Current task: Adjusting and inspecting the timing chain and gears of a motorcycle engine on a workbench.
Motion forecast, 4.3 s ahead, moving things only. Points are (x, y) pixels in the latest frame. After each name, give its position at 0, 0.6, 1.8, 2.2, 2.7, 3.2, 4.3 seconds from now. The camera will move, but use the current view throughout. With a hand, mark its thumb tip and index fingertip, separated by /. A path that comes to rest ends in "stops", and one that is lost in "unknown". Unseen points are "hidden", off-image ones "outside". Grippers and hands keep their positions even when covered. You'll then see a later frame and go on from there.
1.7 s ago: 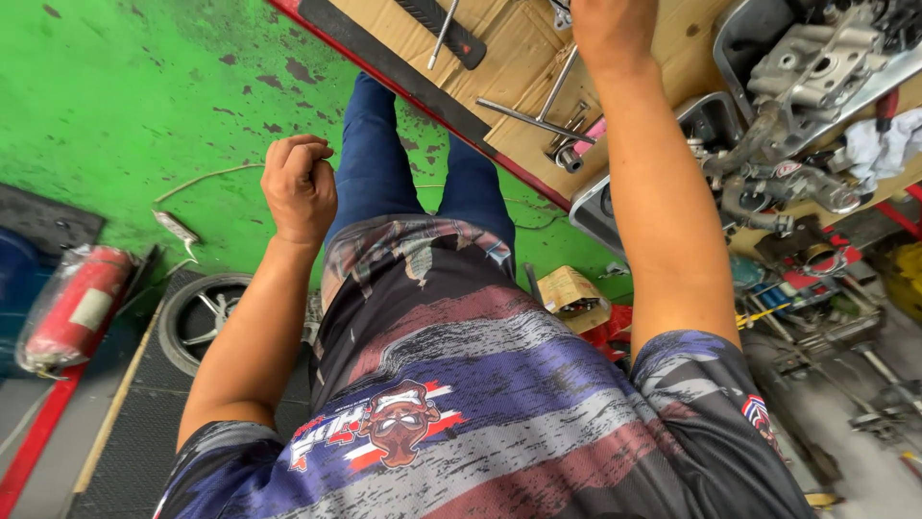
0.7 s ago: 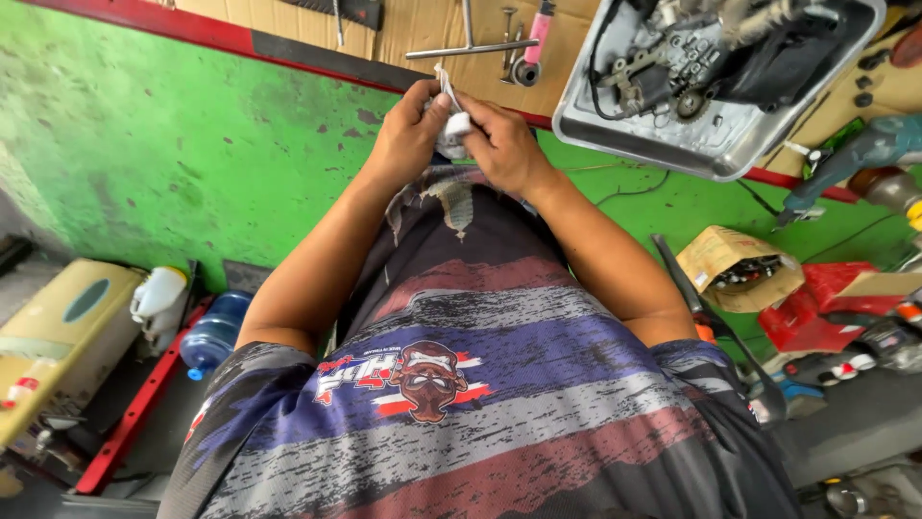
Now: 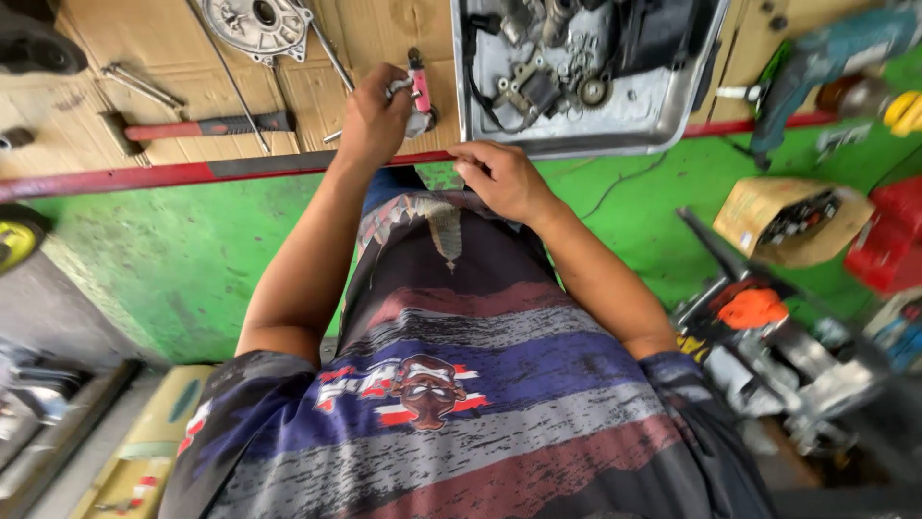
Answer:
white cloth rag: (412, 110) hidden (215, 263) hidden hidden hidden hidden
left hand: (416, 97)/(418, 82) (344, 173)/(345, 167) (202, 221)/(217, 230) (85, 170)/(75, 159) (92, 156)/(48, 128) (106, 149)/(67, 123) (109, 148)/(77, 125)
right hand: (469, 162)/(457, 150) (455, 132)/(447, 117) (348, 196)/(355, 181) (297, 149)/(311, 126) (298, 122)/(309, 116) (317, 135)/(316, 125) (331, 137)/(327, 129)

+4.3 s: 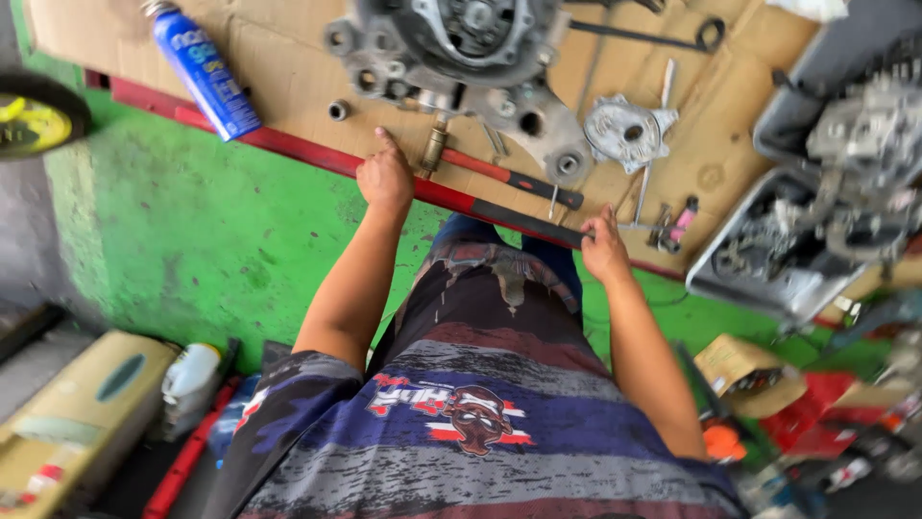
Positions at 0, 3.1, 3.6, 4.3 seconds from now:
aluminium cylinder head: (864, 127) hidden hidden (745, 100)
left hand: (395, 164)/(376, 133) (562, 299)/(544, 302) (722, 207)/(720, 192) (724, 125)/(717, 99)

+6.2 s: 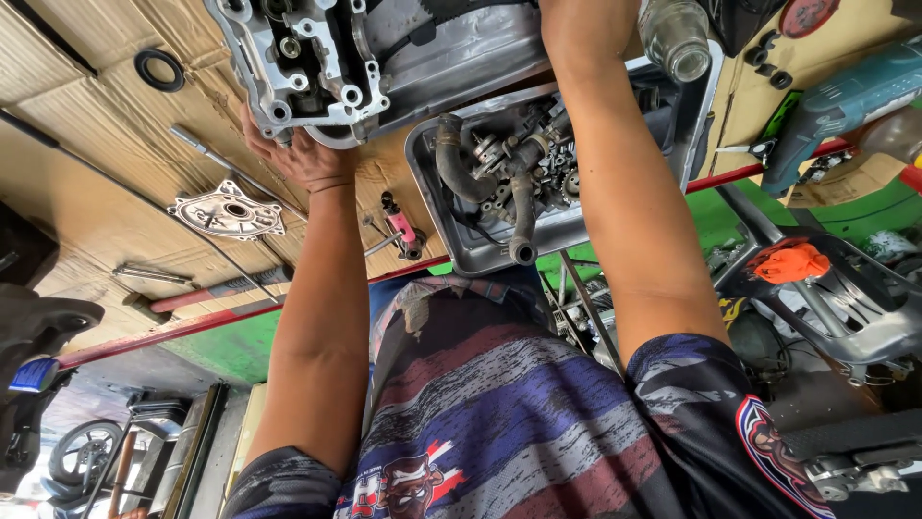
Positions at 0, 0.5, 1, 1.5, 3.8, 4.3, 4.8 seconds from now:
left hand: (331, 96)/(304, 89) (319, 100)/(299, 87) (330, 101)/(302, 103) (335, 105)/(306, 107) (88, 328)/(74, 324) (89, 329)/(74, 324) (103, 336)/(88, 331)

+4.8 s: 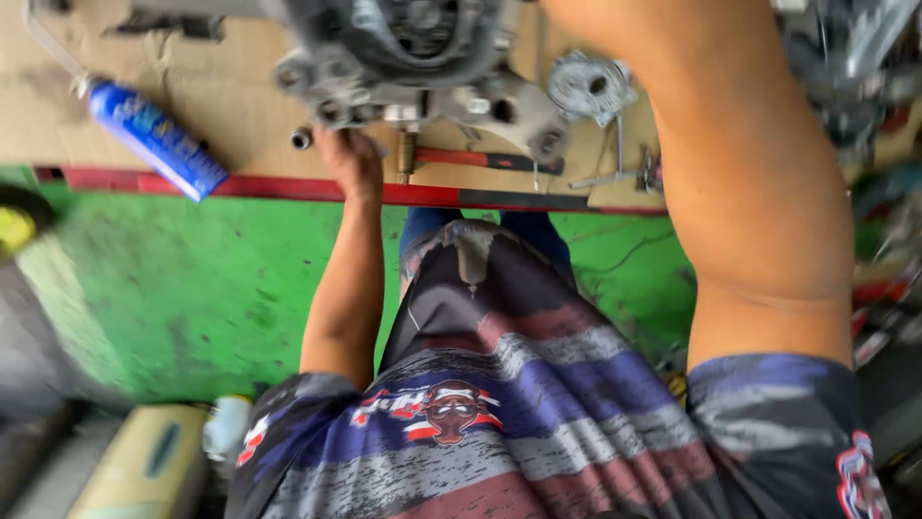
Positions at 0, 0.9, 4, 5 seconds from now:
white cloth rag: hidden (650, 244) (600, 310) (866, 237)
left hand: (352, 134)/(348, 119) (665, 242)/(662, 226) (595, 282)/(590, 303) (874, 215)/(866, 201)

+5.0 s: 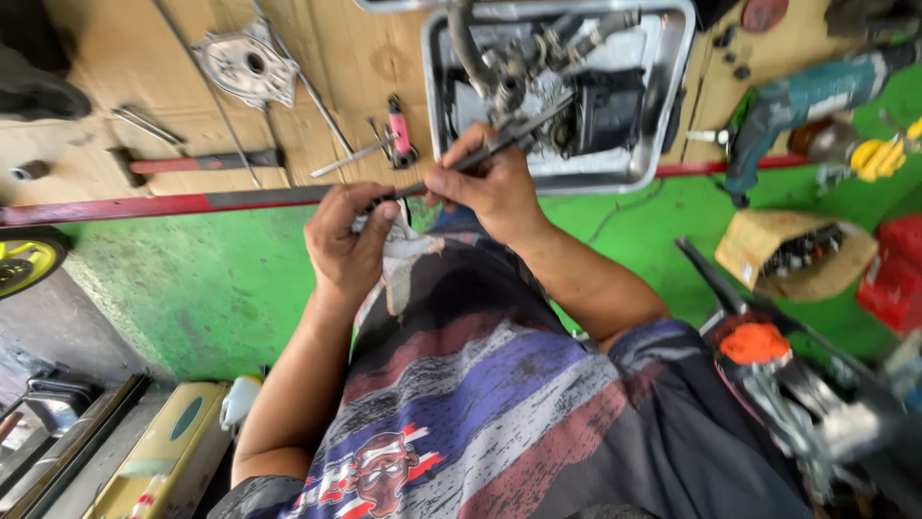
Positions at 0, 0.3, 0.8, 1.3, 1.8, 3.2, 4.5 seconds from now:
white cloth rag: (398, 238) (364, 249) (342, 261) (241, 294) (143, 329) outside (43, 319)
black curved timing chain guide: (483, 151) (429, 172) (419, 184) (302, 246) (172, 297) (79, 93) hidden
left hand: (397, 209)/(390, 189) (355, 209)/(354, 200) (330, 223)/(326, 209) (222, 265)/(229, 256) (117, 302)/(126, 293) outside (25, 275)/(45, 273)
right hand: (434, 180)/(452, 172) (498, 122)/(496, 83) (510, 123)/(505, 106) (369, 217)/(371, 198) (222, 285)/(225, 257) (86, 119)/(106, 76) outside

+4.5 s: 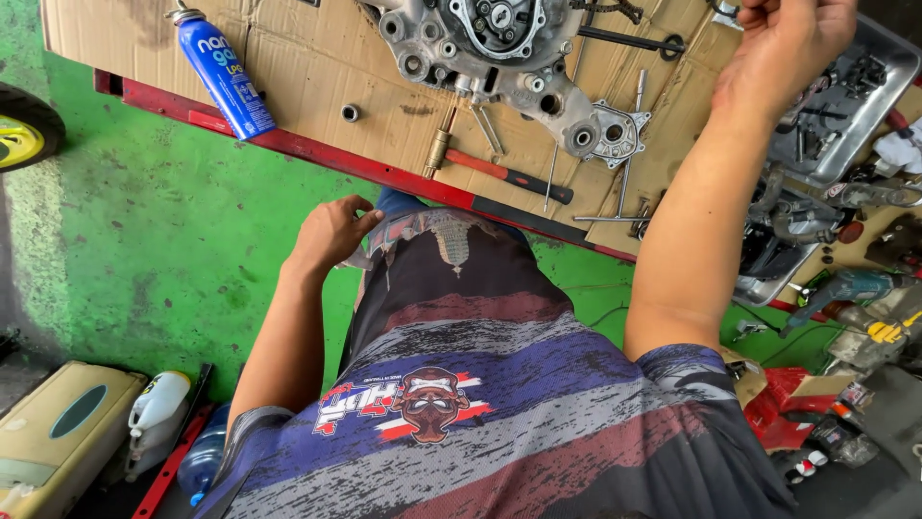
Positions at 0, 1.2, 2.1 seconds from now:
white cloth rag: (354, 257) (335, 269) (364, 339)
left hand: (381, 211)/(367, 212) (366, 231)/(348, 234) (381, 299)/(365, 308)
right hand: outside (695, 40)/(693, 26) (641, 26)/(637, 12)

